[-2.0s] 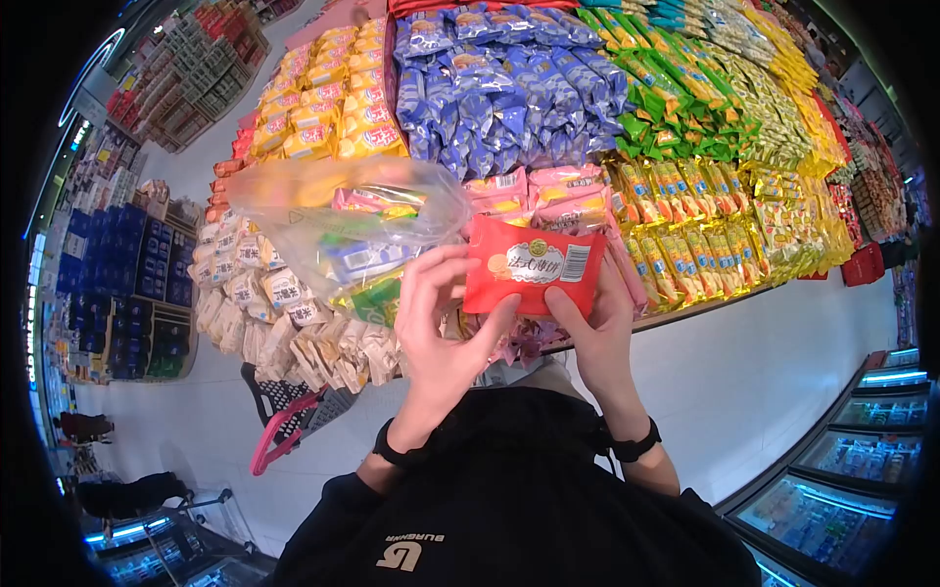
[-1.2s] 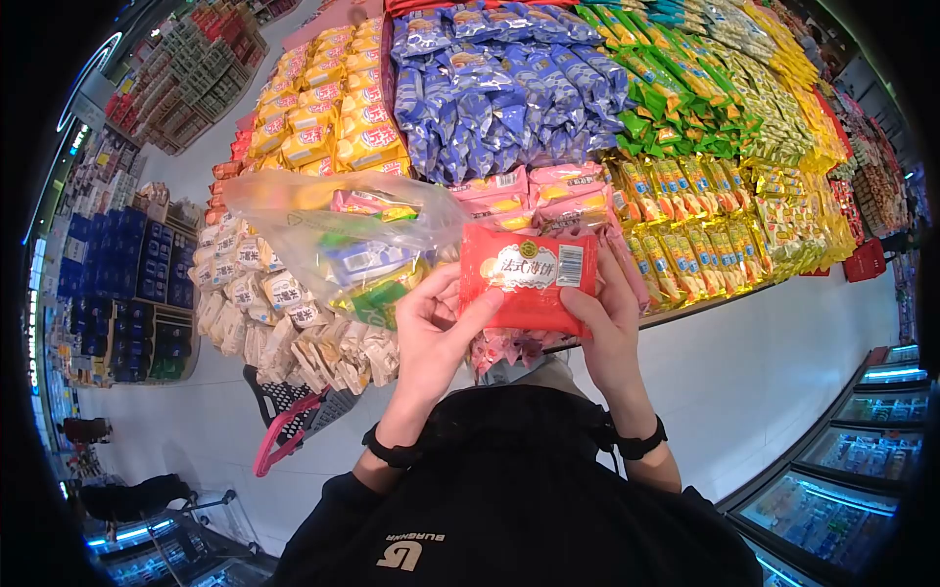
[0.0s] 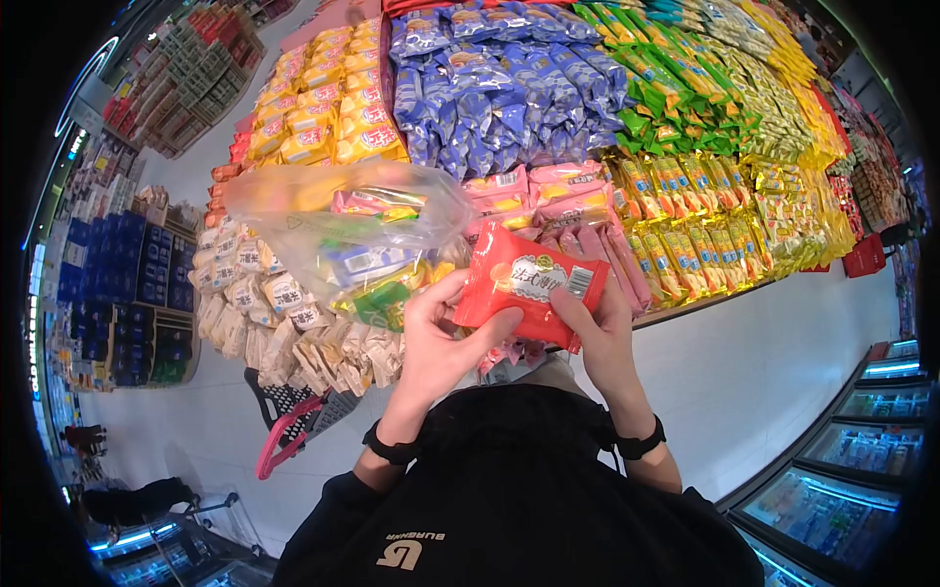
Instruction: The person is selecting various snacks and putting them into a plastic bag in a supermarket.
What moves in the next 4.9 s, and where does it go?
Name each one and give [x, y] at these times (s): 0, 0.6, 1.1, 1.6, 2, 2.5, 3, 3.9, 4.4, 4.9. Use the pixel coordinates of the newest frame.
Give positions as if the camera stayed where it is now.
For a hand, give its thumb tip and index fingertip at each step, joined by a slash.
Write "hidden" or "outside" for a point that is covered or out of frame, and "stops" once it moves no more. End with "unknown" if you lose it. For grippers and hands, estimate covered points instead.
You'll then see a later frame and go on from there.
red wafer packet: [529, 285] [520, 277] [553, 341] [512, 295] [530, 281] [490, 346] [520, 305] [527, 275] [529, 314] [559, 300]
left hand: [514, 313]/[505, 280] [510, 313]/[501, 283] [515, 347]/[544, 330] [493, 308]/[479, 274] [511, 329]/[502, 288] [499, 325]/[490, 300] [504, 338]/[496, 311] [525, 346]/[532, 315] [505, 318]/[494, 280] [512, 283]/[512, 297]
right hand: [556, 293]/[558, 266] [542, 291]/[549, 256] [520, 335]/[527, 305] [515, 342]/[520, 300] [559, 290]/[569, 252] [519, 369]/[506, 367] [539, 318]/[562, 274] [553, 296]/[548, 265] [558, 297]/[563, 258] [591, 279]/[574, 276]

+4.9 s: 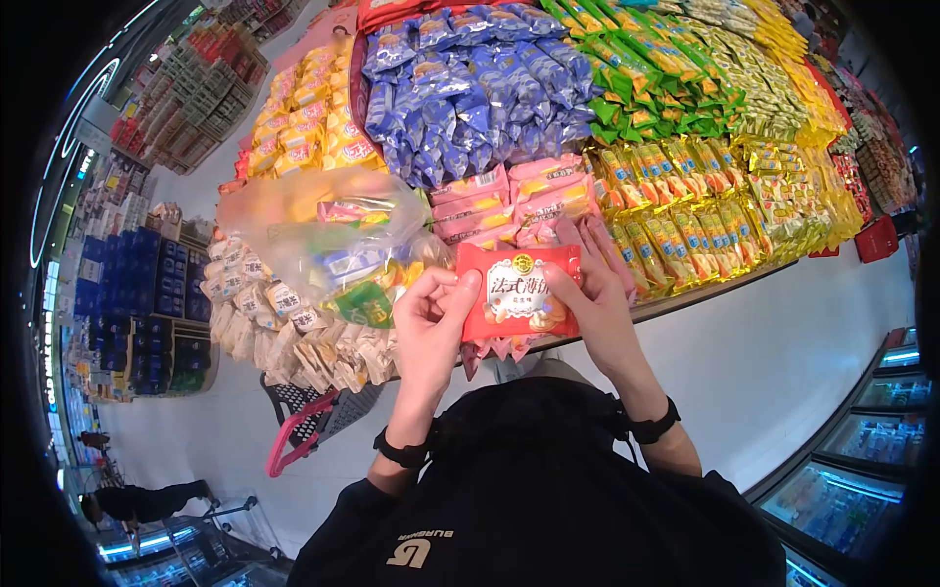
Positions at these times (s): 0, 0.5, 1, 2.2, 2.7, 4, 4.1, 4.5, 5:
red wafer packet: [519, 291] [555, 266] [587, 283] [598, 283] [634, 263] [608, 304] [613, 297] [631, 313] [562, 317]
left hand: [468, 277]/[471, 289] [507, 251]/[507, 269] [570, 293]/[556, 263] [579, 294]/[548, 257] [587, 256]/[584, 232] [612, 313]/[603, 292] [609, 315]/[608, 299] [617, 332]/[631, 313] [539, 334]/[551, 308]
right hand: [549, 269]/[536, 267] [579, 257]/[562, 258] [601, 292]/[595, 266] [649, 261]/[630, 235] [654, 284]/[663, 259] [637, 312]/[637, 281] [646, 302]/[640, 289] [644, 314]/[633, 279] [557, 352]/[540, 285]

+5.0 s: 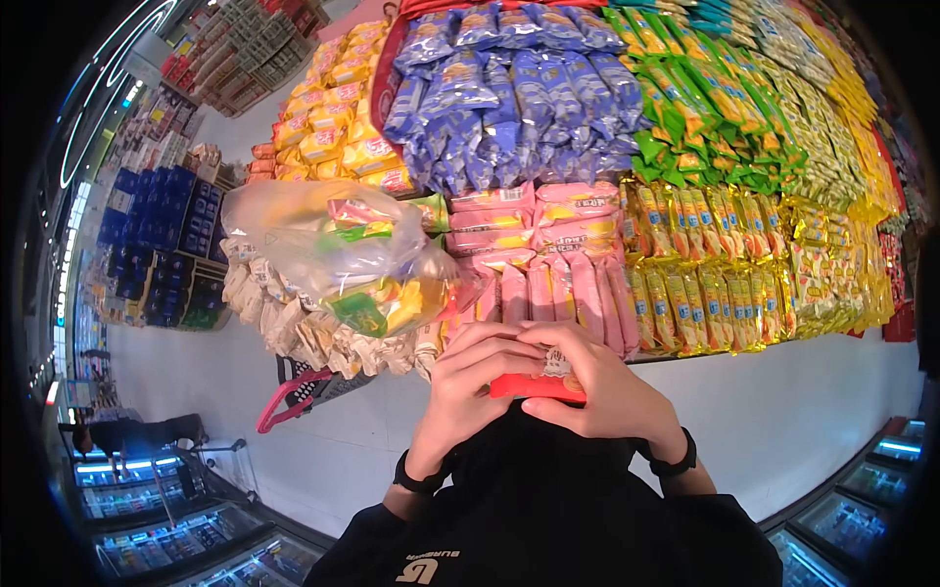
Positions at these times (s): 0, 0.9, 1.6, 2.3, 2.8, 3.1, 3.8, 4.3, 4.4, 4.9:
red wafer packet: [543, 374] [371, 408] [385, 278] [293, 213] [295, 281] [314, 283] [301, 284] [319, 272] [317, 270] [346, 266]
clear plastic bag of snacks: [341, 254] [341, 254] [341, 254] [325, 289] [339, 271] [349, 264] [324, 253] [333, 244] [331, 245] [353, 232]
left hand: [520, 382]/[534, 363] [362, 409]/[356, 398] [270, 323]/[257, 314] [248, 268]/[237, 260] [237, 243]/[226, 238] [255, 249]/[241, 230] [225, 227]/[220, 222] [222, 206]/[217, 202] [223, 209]/[216, 199] [335, 324]/[302, 260]
right hand: [527, 410]/[528, 339] [361, 425]/[358, 370] [333, 272]/[346, 207] [274, 239]/[276, 212] [310, 254]/[308, 242] [356, 248]/[315, 217] [330, 232]/[369, 205] [368, 164]/[389, 143] [370, 162]/[386, 140] [361, 317]/[391, 251]

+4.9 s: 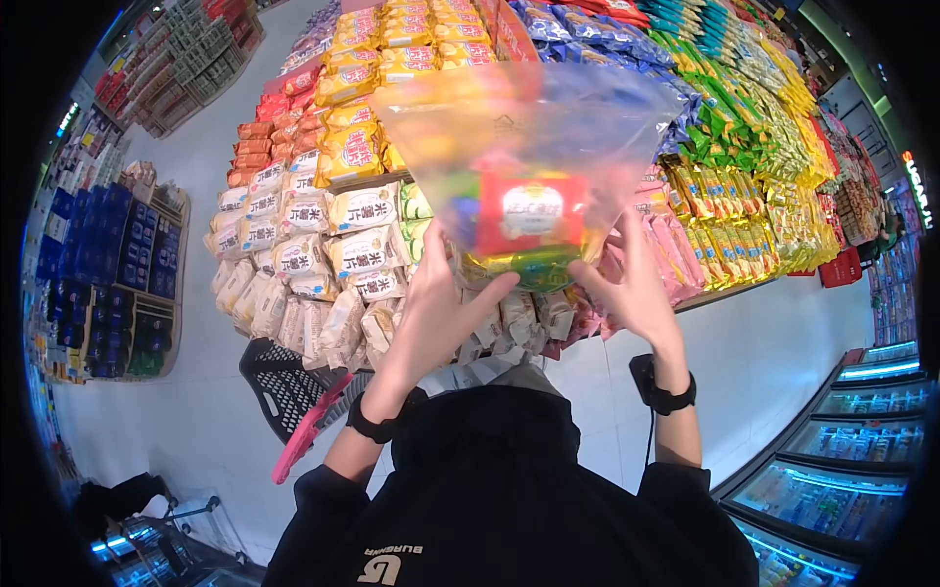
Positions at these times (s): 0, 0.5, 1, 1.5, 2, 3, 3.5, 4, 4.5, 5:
teal ivo snack packet: hidden hidden hidden hidden hidden hidden hidden hidden [744, 145] [709, 204]
left hand: [507, 281]/[451, 207] [494, 255]/[438, 207] [689, 291]/[696, 277] [757, 289]/[764, 270] [748, 286]/[756, 263] [723, 264]/[717, 246] unknown
right hand: [576, 258]/[605, 190] [561, 249]/[584, 198] [704, 334]/[719, 300] [766, 342]/[769, 329] [765, 288]/[766, 278] [756, 59]/[755, 44] unknown

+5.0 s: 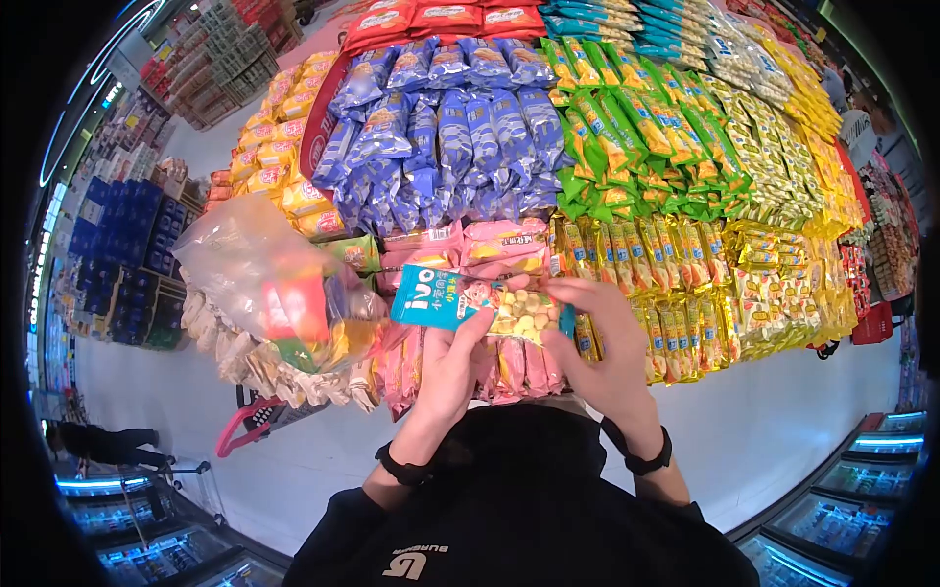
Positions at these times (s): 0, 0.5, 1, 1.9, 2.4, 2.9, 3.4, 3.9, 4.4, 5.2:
teal ivo snack packet: [482, 304] [496, 311] [508, 305] [539, 312] [522, 333] [525, 330] [524, 324] [532, 321] [546, 308] [546, 301]
left hand: [486, 307]/[499, 270] [457, 309]/[472, 295] [491, 344]/[479, 304] [507, 337]/[496, 313] [492, 321]/[484, 311] [509, 334]/[496, 312] [436, 294]/[472, 279] [483, 312]/[493, 298] [520, 340]/[510, 310] [537, 353]/[524, 322]
right hand: [542, 331]/[556, 292] [550, 341]/[568, 314] [488, 380]/[509, 366] [577, 299]/[578, 295] [550, 325]/[554, 306] [545, 333]/[559, 306] [594, 289]/[559, 289] [614, 278]/[579, 275] [552, 311]/[554, 286] [540, 322]/[550, 281]

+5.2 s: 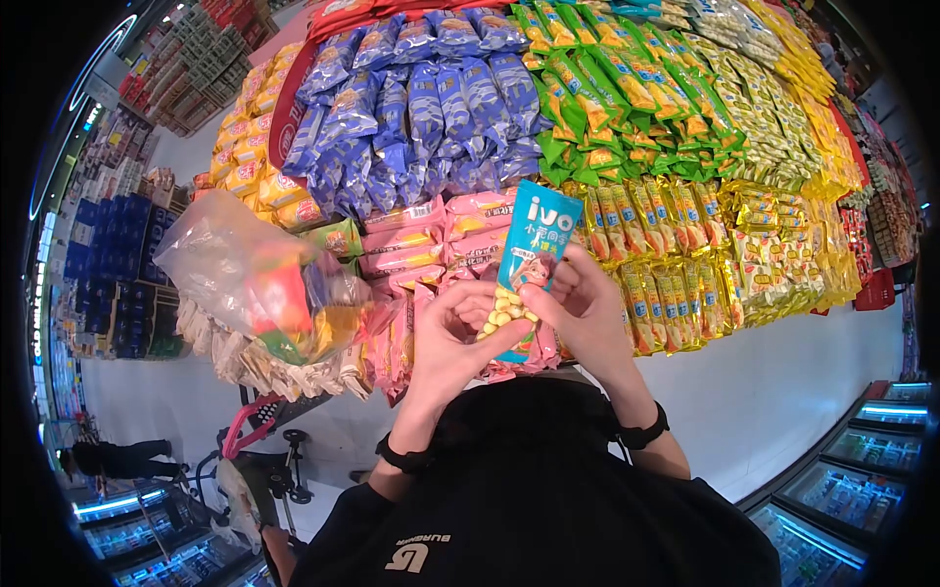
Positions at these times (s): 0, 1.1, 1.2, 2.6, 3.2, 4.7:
left hand: [524, 328]/[508, 295] [500, 308]/[506, 301] [501, 309]/[506, 302] [495, 308]/[498, 294] [499, 312]/[497, 297] [511, 320]/[507, 310]
right hand: [523, 294]/[533, 249] [527, 295]/[534, 250] [528, 296]/[534, 252] [538, 288]/[552, 242] [537, 289]/[552, 241] [528, 302]/[535, 259]

